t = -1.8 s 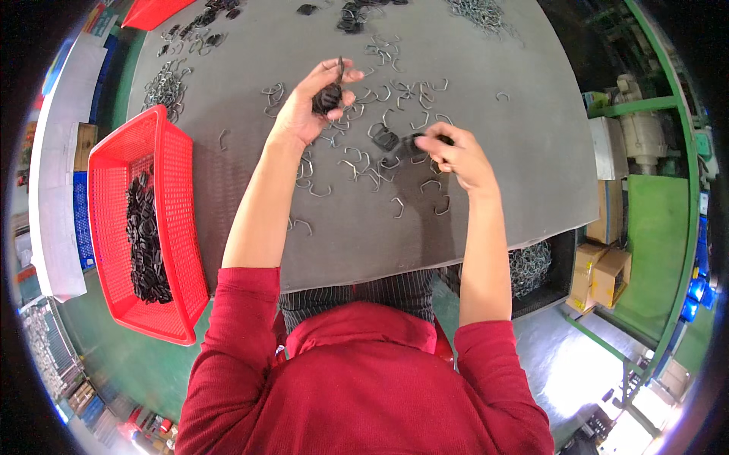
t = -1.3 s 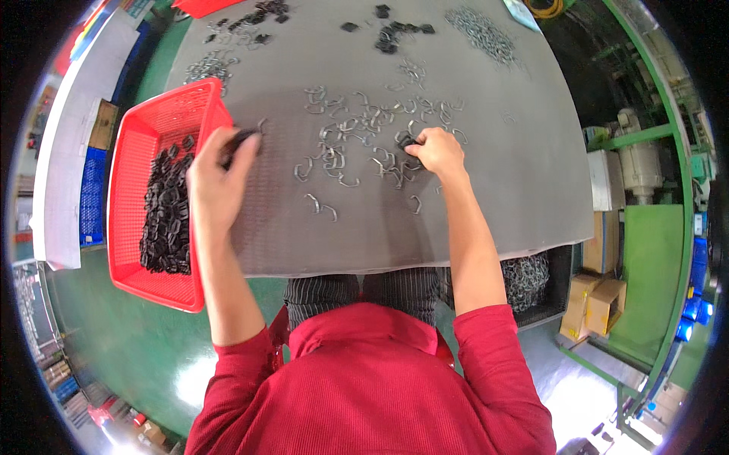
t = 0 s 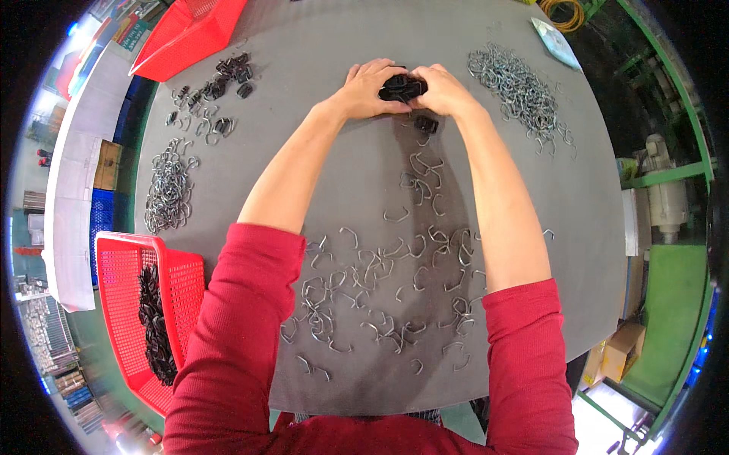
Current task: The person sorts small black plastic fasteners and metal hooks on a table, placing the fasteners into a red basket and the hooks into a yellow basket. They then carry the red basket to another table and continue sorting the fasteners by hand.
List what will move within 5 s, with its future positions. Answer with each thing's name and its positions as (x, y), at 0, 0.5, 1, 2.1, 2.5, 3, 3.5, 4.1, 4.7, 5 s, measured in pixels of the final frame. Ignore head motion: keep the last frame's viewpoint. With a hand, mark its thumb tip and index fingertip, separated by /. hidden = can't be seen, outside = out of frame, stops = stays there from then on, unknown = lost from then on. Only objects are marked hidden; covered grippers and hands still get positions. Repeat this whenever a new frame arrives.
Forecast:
bunch of black plastic fasteners: (403, 89) (381, 206) (388, 216) (366, 242) (320, 249) (329, 247) (345, 251) (305, 275) (287, 283) (160, 351)
left hand: (402, 112)/(402, 69) (357, 166)/(371, 169) (377, 165)/(364, 149) (378, 224)/(356, 209) (329, 217)/(342, 217) (357, 207)/(353, 220) (361, 235)/(351, 237) (321, 232)/(329, 251) (298, 265)/(299, 261) (157, 335)/(160, 329)
right hand: (409, 109)/(410, 77) (454, 179)/(451, 165) (431, 196)/(433, 190) (454, 229)/(460, 226) (415, 229)/(435, 217) (435, 196)/(452, 190) (449, 193)/(465, 187) (453, 256)/(468, 241) (479, 271)/(485, 252) (365, 304)/(355, 276)

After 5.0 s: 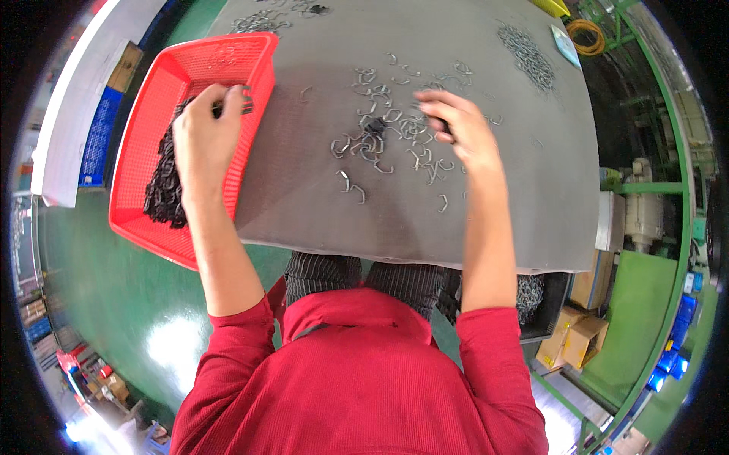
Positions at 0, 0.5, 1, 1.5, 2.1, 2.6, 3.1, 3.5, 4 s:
bunch of black plastic fasteners: outside outside outside outside (280, 1) (340, 37) (377, 64) (365, 67) (375, 95)
left hand: (235, 90)/(228, 100) (127, 170)/(123, 159) (306, 164)/(306, 153) (309, 91)/(313, 83) (311, 110)/(312, 93) (305, 99)/(308, 88) (334, 50)/(323, 38) (331, 64)/(324, 58) (340, 65)/(347, 60)
right hand: (425, 108)/(415, 98) (357, 111)/(352, 93) (363, 108)/(370, 88) (348, 12)/outside (255, 3)/outside (334, 38)/(327, 33) (403, 50)/(394, 44) (371, 72)/(384, 58) (383, 42)/(394, 44)

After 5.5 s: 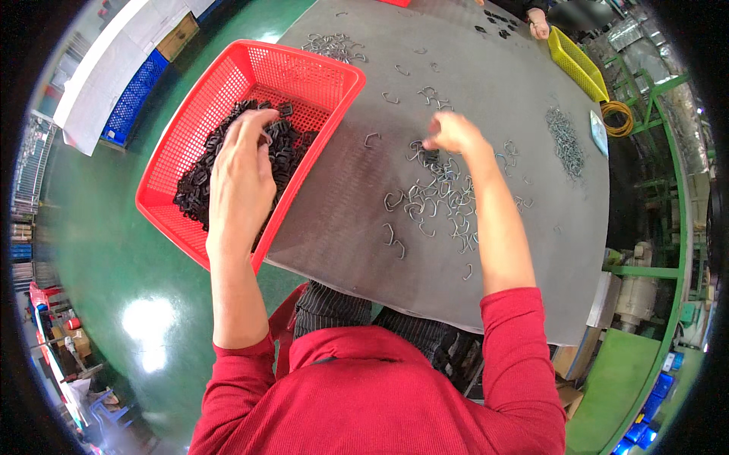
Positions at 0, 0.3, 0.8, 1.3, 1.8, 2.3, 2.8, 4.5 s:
bunch of black plastic fasteners: (428, 152) (437, 131) hidden hidden hidden hidden hidden hidden
pile of metal hooks: (333, 47) (333, 47) (333, 47) (318, 65) (379, 81) (417, 120) stops
scattered metal hooks: (442, 196) (442, 196) (442, 196) (442, 196) (442, 196) (442, 196) (442, 196) (470, 224)
left hand: (263, 148)/(272, 115) (385, 193)/(396, 174) (378, 134)/(384, 121) (388, 139)/(393, 122) (377, 147)/(388, 128) (377, 138)/(388, 122) (376, 133)/(388, 120) (411, 102)/(407, 83)
right hand: (426, 148)/(432, 130) (430, 141)/(439, 129) (374, 44)/(382, 35) (277, 59)/(266, 61) (368, 114)/(349, 113) (325, 44)/(315, 37) (424, 9)/(424, 4) (392, 198)/(400, 176)

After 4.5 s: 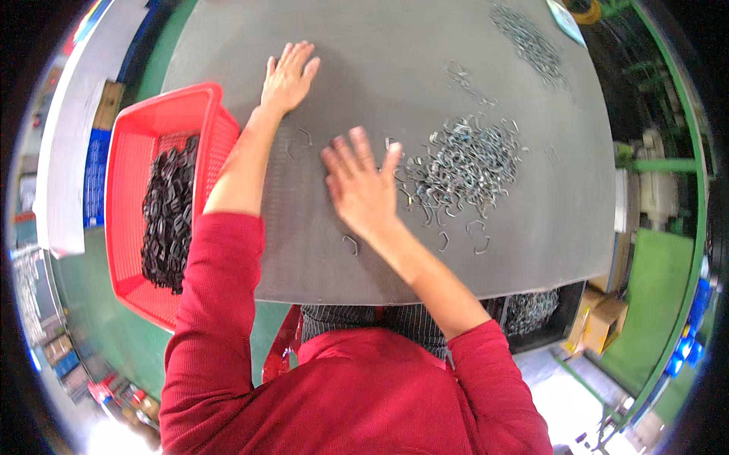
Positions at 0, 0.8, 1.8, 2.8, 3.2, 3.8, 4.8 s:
pile of metal hooks: (465, 165) (551, 217) (536, 308) (536, 308) (536, 308) (536, 308) hidden
left hand: (318, 64)/(309, 46) (550, 189)/(555, 182) (410, 252)/(398, 211) (480, 189)/(472, 134) (512, 115)/(505, 85) (548, 322)/(559, 309) (502, 128)/(500, 102)
right hand: (330, 183)/(329, 155) (509, 207)/(520, 198) (519, 300)/(528, 292) (480, 247)/(517, 232) (537, 163)/(555, 152) (561, 311)/(564, 302) (534, 38)/(532, 31)

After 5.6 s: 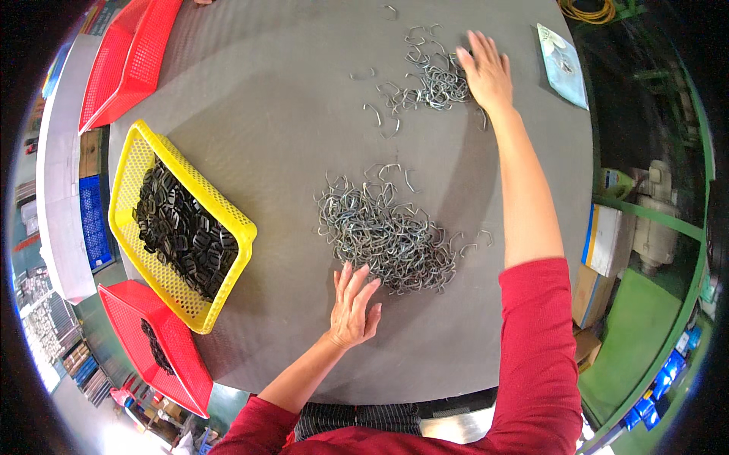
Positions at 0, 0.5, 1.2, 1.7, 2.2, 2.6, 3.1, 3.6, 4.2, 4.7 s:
yellow plastic basket: (182, 225) (182, 225) (182, 225) (182, 225) (182, 225) (182, 225) (182, 225) (182, 225) (182, 225) (185, 209)
pile of bluish metal hooks: (385, 233) (385, 233) (385, 233) (395, 228) (439, 313) (463, 379) (456, 390) (456, 390) (456, 390) hidden
left hand: (378, 304)/(376, 280) (380, 309)/(377, 283) (379, 304)/(378, 279) (346, 190)/(327, 152) (426, 290)/(433, 268) (468, 371)/(478, 354) (460, 379)/(474, 365) (481, 341)/(502, 325) (368, 398)/(377, 380) (235, 408)/(232, 398)
right hand: (457, 52)/(470, 32) (358, 197)/(338, 177) (365, 54)/(370, 24) (442, 159)/(438, 129) (437, 290)/(437, 264) (478, 361)/(481, 349) (455, 403)/(455, 398) (449, 416)/(447, 410) (393, 383)/(396, 369) (245, 256)/(261, 240)

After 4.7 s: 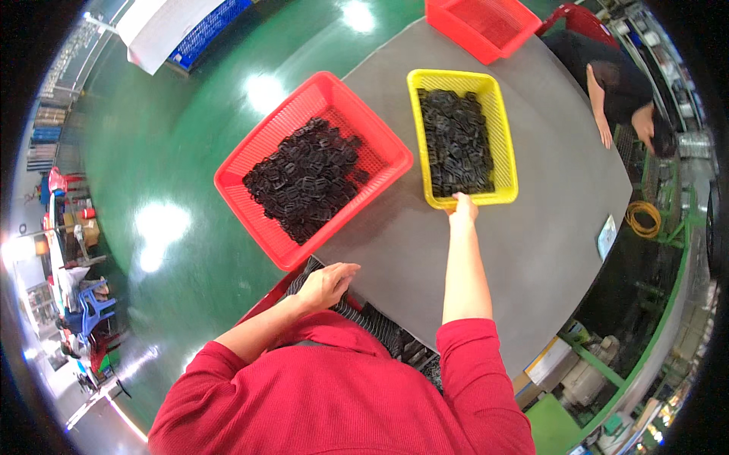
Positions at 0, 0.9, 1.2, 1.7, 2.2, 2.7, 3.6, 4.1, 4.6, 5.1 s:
yellow plastic basket: (461, 139) (392, 225) (361, 214) (362, 183) (332, 128) (405, 78) (445, 7) stops
single metal hook: hidden hidden hidden hidden hidden hidden hidden hidden (300, 176) (427, 375)
left hand: (348, 279)/(355, 268) (335, 143)/(351, 125) (319, 170)/(329, 156) (324, 183)/(341, 185) (312, 191)/(337, 204) (307, 174)/(327, 192) (265, 252)/(255, 247) (252, 268)/(250, 258) (248, 275)/(246, 263) (246, 234)/(251, 234)
right hand: (452, 190)/(457, 190) (496, 296)/(510, 264) (456, 229)/(495, 165) (374, 62)/(369, 57) (354, 16)/(364, 31) outside/(483, 4) (392, 51)/(388, 42) (301, 190)/(300, 187) (307, 176)/(308, 176) (429, 377)/(429, 376)

